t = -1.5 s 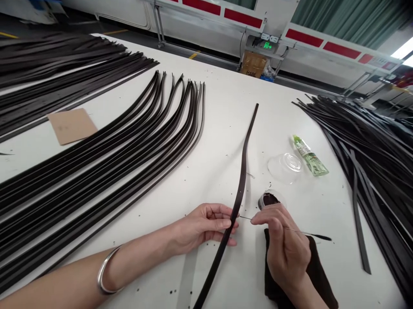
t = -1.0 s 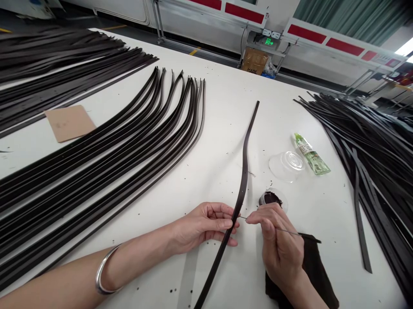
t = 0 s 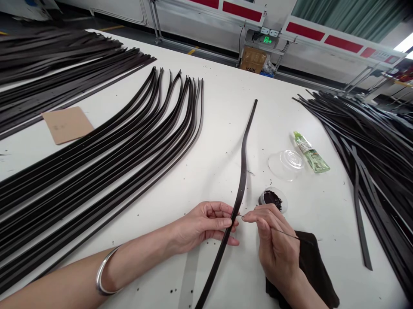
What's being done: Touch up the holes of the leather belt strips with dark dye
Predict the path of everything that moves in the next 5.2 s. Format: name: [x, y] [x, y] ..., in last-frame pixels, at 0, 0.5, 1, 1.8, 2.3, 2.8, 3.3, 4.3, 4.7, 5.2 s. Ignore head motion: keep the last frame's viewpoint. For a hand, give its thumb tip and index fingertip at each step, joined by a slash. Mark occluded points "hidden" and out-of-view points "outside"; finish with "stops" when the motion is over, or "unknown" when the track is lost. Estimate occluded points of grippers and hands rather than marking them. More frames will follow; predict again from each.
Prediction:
thin metal dye applicator: [276, 229] [275, 227] [284, 228] [280, 194] [299, 199] [291, 197] [313, 199] [278, 229] [275, 232] [273, 233]
right hand: [261, 224]/[247, 225] [260, 223]/[246, 222] [272, 223]/[254, 221] [273, 187]/[269, 181] [289, 197]/[281, 207] [282, 195]/[277, 206] [315, 194]/[293, 202] [264, 224]/[251, 227] [261, 224]/[246, 225] [260, 224]/[245, 224]

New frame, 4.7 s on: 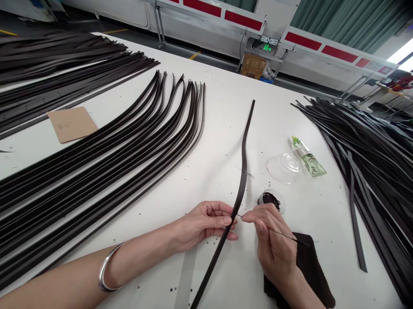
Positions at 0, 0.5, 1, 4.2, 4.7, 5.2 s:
dark leather belt strip: [240, 193] [240, 193] [240, 193] hidden hidden [233, 236]

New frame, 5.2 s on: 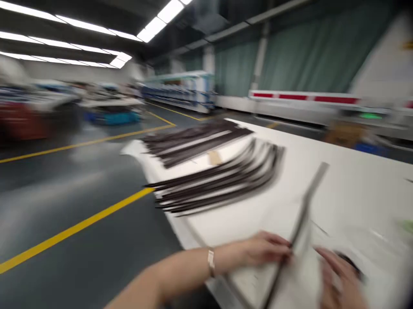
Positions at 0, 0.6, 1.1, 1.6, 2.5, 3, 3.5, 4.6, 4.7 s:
dark leather belt strip: [302, 219] [310, 223] stops
thin metal dye applicator: hidden [337, 261] [348, 243] [403, 264] [373, 257] [394, 262] [350, 255] [335, 253] [335, 253]
left hand: [262, 230]/[270, 228] [303, 236]/[308, 239] [301, 240]/[306, 242] [298, 239]/[301, 241] [300, 240]/[302, 243] [301, 238]/[304, 241] [302, 240]/[303, 240] stops
right hand: [289, 247]/[295, 235] [316, 237]/[313, 236] [333, 224]/[329, 220] [393, 254]/[370, 255] [358, 250]/[351, 258] [393, 256]/[368, 259] [339, 250]/[322, 245] [323, 247]/[311, 242] [323, 247]/[311, 242]

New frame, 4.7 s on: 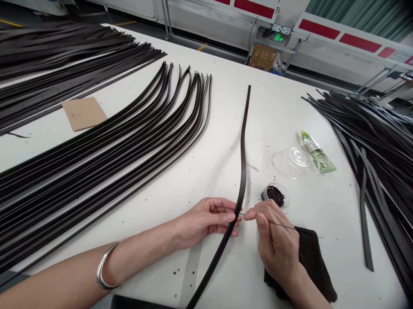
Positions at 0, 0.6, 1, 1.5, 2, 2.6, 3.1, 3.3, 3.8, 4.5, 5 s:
thin metal dye applicator: [274, 223] [272, 223] [273, 220] [272, 221] [267, 218] [313, 187] [293, 189] [292, 189] [297, 201] [282, 224] [278, 226]
right hand: [260, 217]/[247, 222] [259, 217]/[244, 219] [259, 216]/[244, 217] [259, 219]/[243, 220] [247, 203]/[249, 203] [309, 185]/[291, 182] [285, 188]/[278, 197] [285, 189]/[278, 198] [297, 198]/[278, 208] [269, 220]/[256, 226] [263, 220]/[251, 226]

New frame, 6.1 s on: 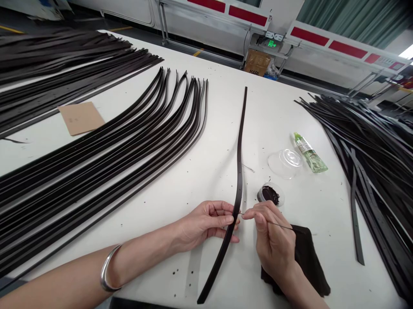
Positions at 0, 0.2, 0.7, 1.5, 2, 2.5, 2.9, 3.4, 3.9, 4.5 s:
thin metal dye applicator: [271, 223] [271, 224] [302, 232] [276, 238] [281, 278] [260, 266] [312, 196] [290, 189] [297, 190] [289, 210]
left hand: [237, 220]/[238, 217] [236, 219]/[238, 217] [235, 216]/[238, 213] [233, 214]/[237, 210] [232, 212]/[237, 206] [233, 222]/[238, 216] [234, 211]/[235, 207] [234, 211]/[236, 209] [235, 213]/[238, 211] [236, 221]/[238, 212]
right hand: [259, 219]/[246, 222] [259, 219]/[245, 223] [278, 218]/[260, 212] [267, 228]/[251, 214] [262, 260]/[258, 252] [238, 248]/[237, 249] [311, 190]/[295, 195] [286, 190]/[277, 198] [290, 190]/[279, 197] [288, 208]/[269, 214]

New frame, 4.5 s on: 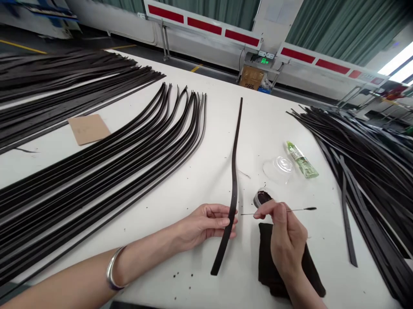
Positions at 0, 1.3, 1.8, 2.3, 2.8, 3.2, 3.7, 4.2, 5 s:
thin metal dye applicator: [279, 211] [267, 227] [266, 227] [266, 226] [258, 228] [257, 225] [305, 265] [310, 252] [267, 221]
left hand: [232, 223]/[234, 215] [233, 224]/[235, 215] [234, 222]/[236, 217] [233, 222]/[236, 215] [229, 211]/[235, 211] [229, 212]/[235, 211] [228, 210]/[233, 209] [229, 219]/[233, 210] [229, 217]/[233, 210]
right hand: [278, 209]/[261, 216] [254, 223]/[245, 229] [254, 223]/[243, 227] [256, 224]/[242, 227] [249, 226]/[236, 214] [245, 230]/[233, 225] [290, 257]/[289, 236] [311, 238]/[281, 218] [255, 214]/[245, 225]

